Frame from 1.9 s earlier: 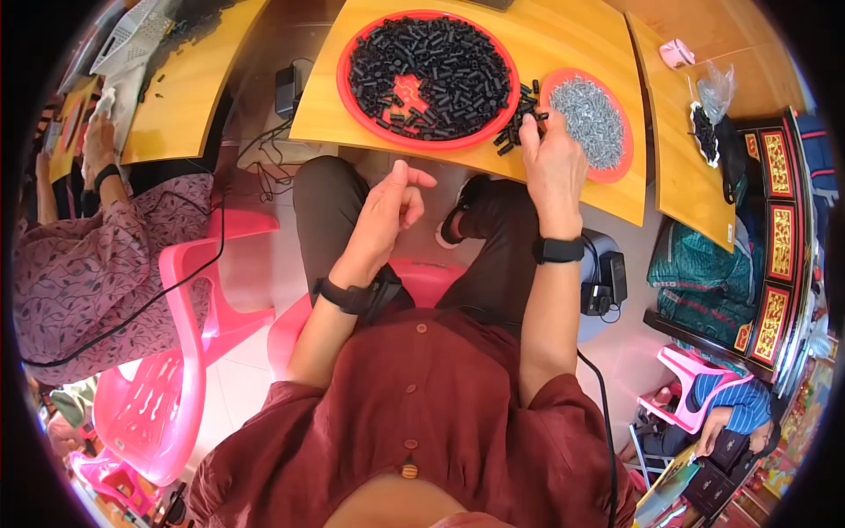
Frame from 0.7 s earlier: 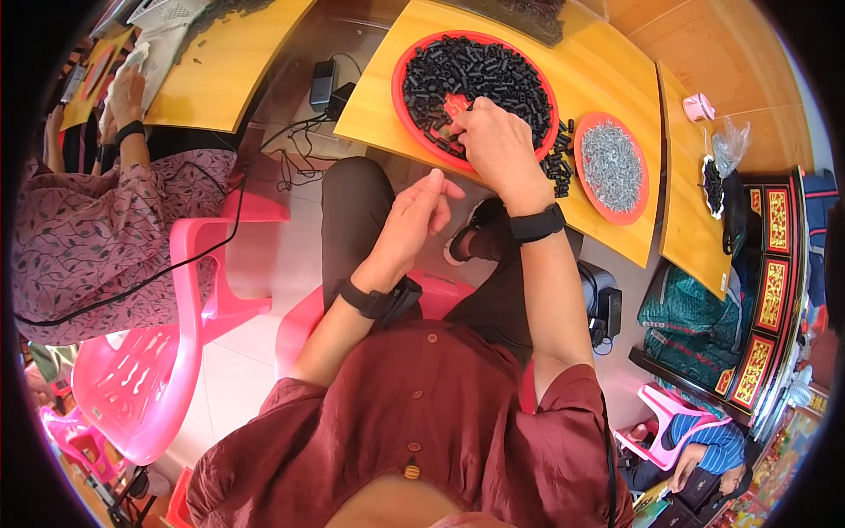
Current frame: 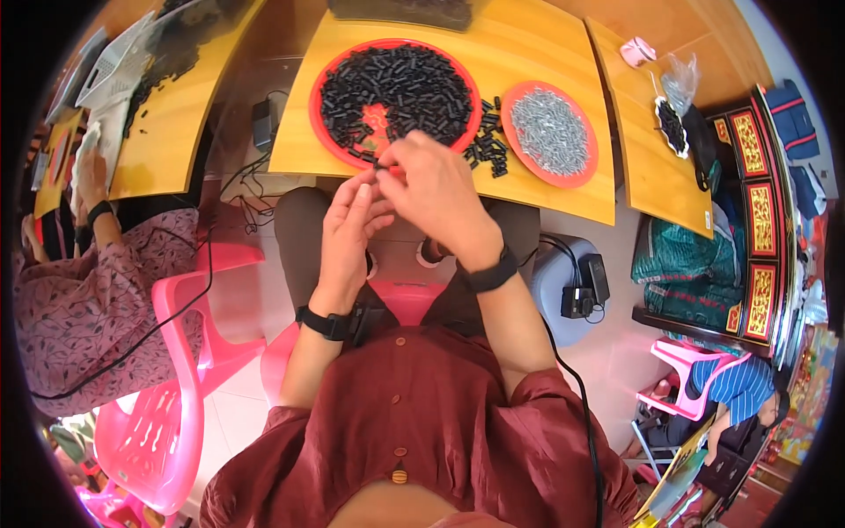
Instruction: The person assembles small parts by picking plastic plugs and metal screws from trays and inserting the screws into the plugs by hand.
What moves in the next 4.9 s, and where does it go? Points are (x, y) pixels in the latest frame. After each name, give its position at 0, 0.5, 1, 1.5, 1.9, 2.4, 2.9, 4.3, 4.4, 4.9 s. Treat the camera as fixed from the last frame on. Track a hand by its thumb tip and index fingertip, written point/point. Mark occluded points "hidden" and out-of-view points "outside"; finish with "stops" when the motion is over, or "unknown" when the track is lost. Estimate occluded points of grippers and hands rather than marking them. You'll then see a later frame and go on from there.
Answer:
black plastic plug: (379, 166) (403, 212) (413, 217) (408, 234) (416, 250) (420, 268) (417, 292) (410, 280) (411, 279) (396, 257)
small silver screw: hidden hidden hidden hidden hidden (509, 207) (429, 288) (417, 287) (418, 286) hidden
left hand: (366, 186)/(381, 176) (393, 206)/(411, 210) (404, 210)/(417, 220) (396, 225)/(412, 234) (405, 242)/(423, 250) (406, 268)/(430, 258) (407, 304)/(425, 273) (396, 281)/(403, 267) (399, 280)/(405, 266) (379, 257)/(391, 245)
right hand: (388, 171)/(396, 163) (533, 168)/(539, 167) (543, 165)/(557, 173) (549, 166)/(558, 170) (559, 155)/(564, 155) (521, 207)/(511, 225) (441, 293)/(436, 301) (426, 292)/(432, 290) (426, 293)/(432, 291) (409, 254)/(421, 258)

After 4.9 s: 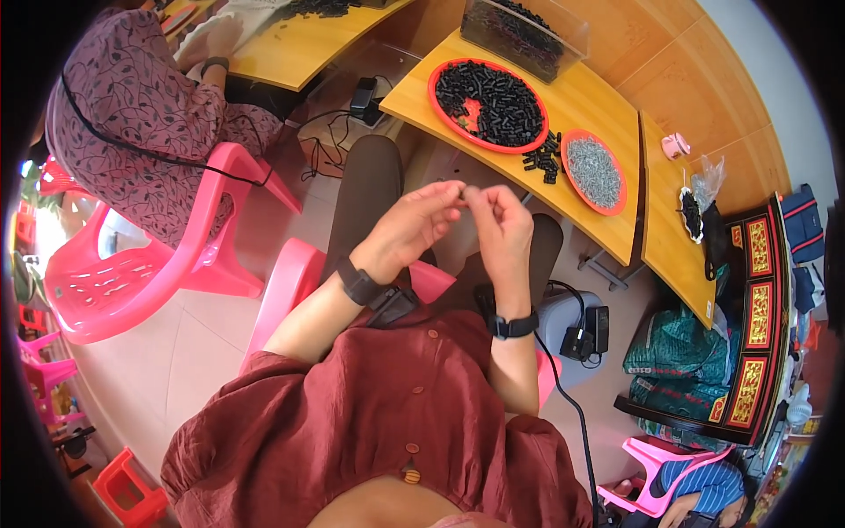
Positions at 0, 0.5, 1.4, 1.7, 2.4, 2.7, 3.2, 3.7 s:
black plastic plug: (462, 194) (434, 181) (422, 184) (422, 183) (436, 186) (449, 194) (440, 176) (446, 182)
left hand: (449, 188)/(460, 187) (421, 175)/(432, 173) (412, 178)/(421, 176) (410, 178)/(420, 174) (426, 175)/(438, 178) (441, 181)/(451, 185) (433, 177)/(442, 180) (436, 182)/(448, 185)
right hand: (475, 191)/(480, 204) (475, 125)/(469, 126) (478, 120)/(478, 118) (468, 123)/(480, 122) (453, 151)/(448, 141) (450, 164)/(444, 157) (452, 181)/(449, 169) (456, 188)/(454, 176)

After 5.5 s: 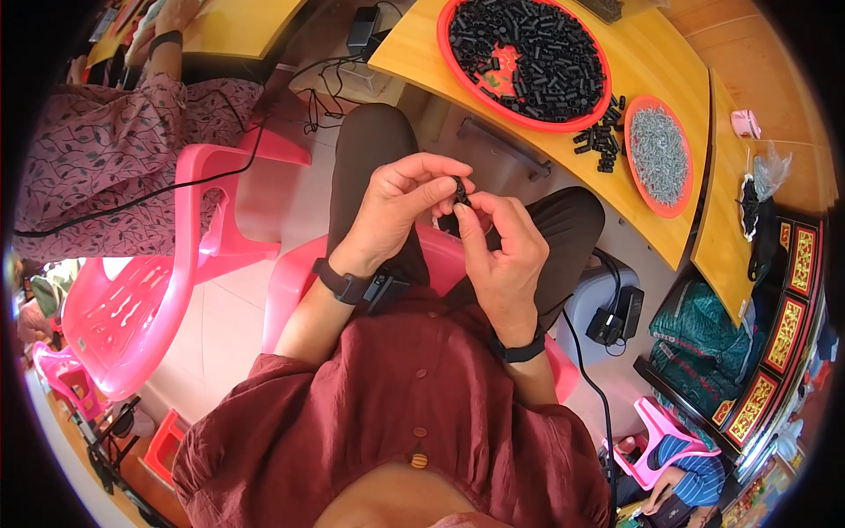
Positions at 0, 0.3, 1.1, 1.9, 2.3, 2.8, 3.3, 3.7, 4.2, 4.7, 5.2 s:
black plastic plug: (459, 186) (458, 188) (458, 186) (460, 189) (469, 194) (494, 238) (487, 242) (481, 246) (474, 234) (476, 237) (478, 241)
small black plastic cap: (462, 199) (460, 202) (460, 198) (461, 199) (469, 204) (474, 221) (480, 242) (486, 261) (480, 250) stops
left hand: (449, 181)/(463, 169) (448, 184)/(463, 172) (449, 185)/(463, 171) (451, 187)/(464, 172) (460, 191)/(475, 178) (491, 229)/(509, 213) (499, 247)/(520, 229) (461, 239)/(493, 217) (454, 228)/(483, 208) (460, 230)/(486, 211) (462, 238)/(485, 217)
right hand: (466, 212)/(474, 203) (464, 213)/(474, 204) (464, 210)/(471, 203) (463, 210)/(467, 208) (475, 214)/(466, 216) (497, 248)/(493, 250) (502, 268)/(496, 264) (481, 274)/(489, 265) (481, 270)/(477, 260) stops

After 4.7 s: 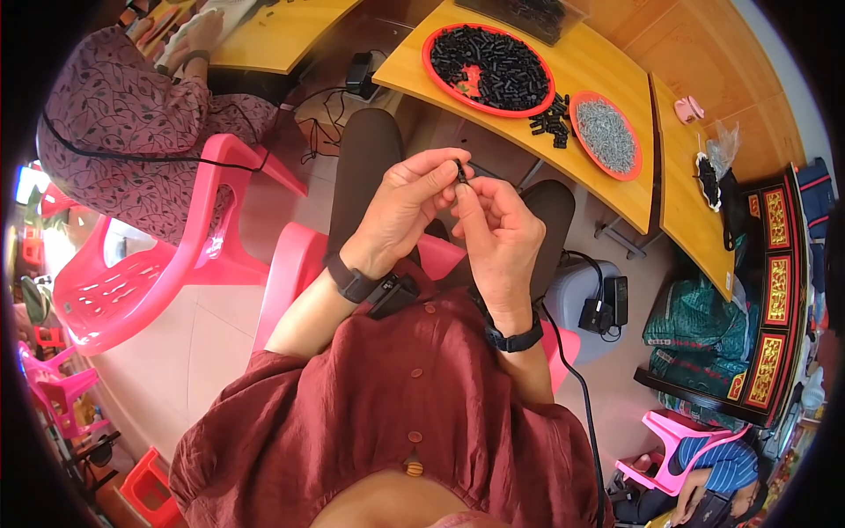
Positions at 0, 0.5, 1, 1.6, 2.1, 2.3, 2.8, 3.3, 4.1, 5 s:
black plastic plug: (459, 169) (461, 170) (460, 170) (460, 169) (460, 171) (463, 173) (461, 182) (467, 184) hidden (454, 207)
left hand: (447, 164)/(465, 153) (448, 167)/(464, 154) (448, 166)/(463, 155) (449, 167)/(463, 154) (452, 171)/(466, 158) (454, 172)/(467, 161) (450, 173)/(468, 162) (455, 175)/(474, 194) (448, 195)/(454, 211) (461, 182)/(458, 218)
right hand: (466, 188)/(464, 187) (464, 191)/(462, 187) (466, 192)/(463, 186) (464, 193)/(463, 186) (467, 191)/(458, 189) (468, 193)/(459, 193) (459, 200)/(482, 167) (457, 206)/(472, 169) (448, 214)/(471, 210) (441, 213)/(457, 209)

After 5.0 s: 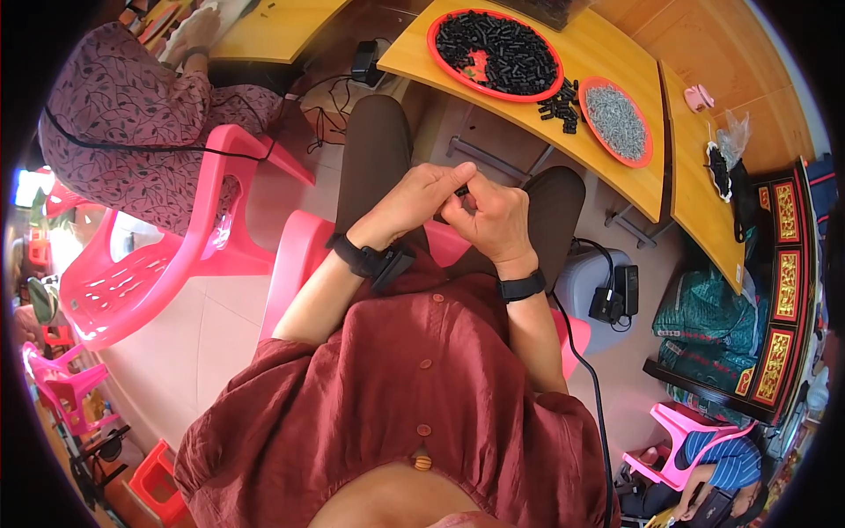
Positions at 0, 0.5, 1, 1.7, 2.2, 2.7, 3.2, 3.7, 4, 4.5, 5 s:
black plastic plug: (462, 191) (541, 144) (570, 108) hidden hidden hidden hidden hidden hidden hidden hidden
small black plastic piece: hidden hidden hidden hidden hidden hidden (450, 62) (450, 82) (484, 68) hidden hidden
left hand: (469, 166)/(466, 203) (443, 147)/(451, 184) (449, 108)/(453, 132) (460, 103)/(454, 84) (465, 110)/(455, 82) (464, 112)/(455, 82) (445, 81)/(444, 66) (448, 85)/(453, 75) (448, 87)/(450, 77) (446, 87)/(450, 83) (455, 87)/(461, 85)
right hand: (449, 198)/(465, 193) (528, 140)/(541, 151) (564, 102)/(577, 113) (485, 69)/(477, 60) (494, 56)/(493, 54) (458, 62)/(458, 61) (457, 63)/(454, 66) (454, 84)/(448, 88) (491, 71)/(491, 70) (476, 77)/(478, 75) (493, 96)/(492, 93)

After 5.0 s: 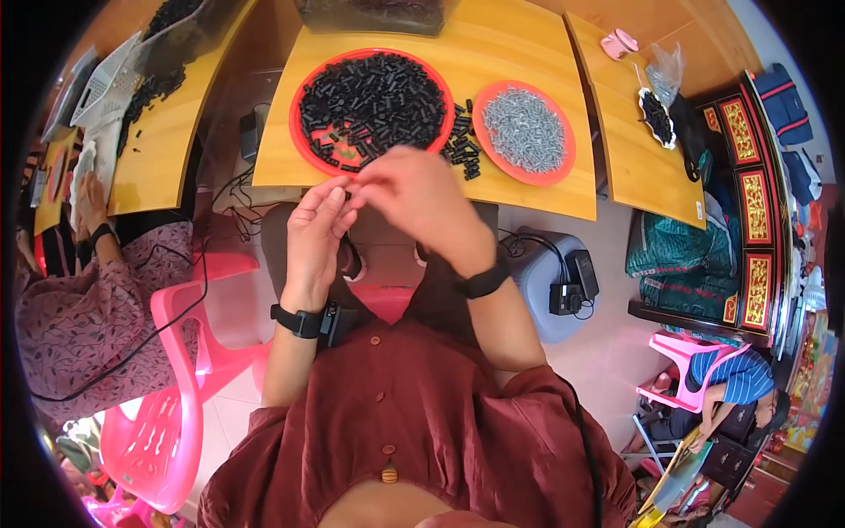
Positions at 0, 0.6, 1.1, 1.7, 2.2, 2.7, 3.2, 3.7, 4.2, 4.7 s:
black plastic plug: (349, 194) (382, 200) (374, 203) (353, 201) (347, 211) (334, 200) (322, 190) (324, 192) (319, 190) (326, 198)
small silver screw: hidden hidden (538, 132) (374, 176) (344, 206) hidden hidden hidden hidden hidden
small black plastic cap: hidden hidden hidden hidden hidden hidden hidden hidden (336, 171) (329, 204)
left hand: (334, 189)/(341, 176) (370, 191)/(376, 189) (360, 196)/(367, 191) (341, 191)/(355, 185) (339, 187)/(342, 168) (329, 194)/(337, 173) (306, 195)/(319, 184) (309, 193)/(320, 179) (303, 193)/(310, 177) (314, 199)/(318, 186)
right hand: (373, 190)/(372, 181) (525, 137)/(529, 136) (540, 132)/(539, 130) (387, 178)/(382, 153) (354, 206)/(341, 172) (344, 225)/(347, 213) (335, 172)/(339, 165) (350, 132)/(356, 129) (340, 179)/(345, 177) (331, 212)/(335, 208)

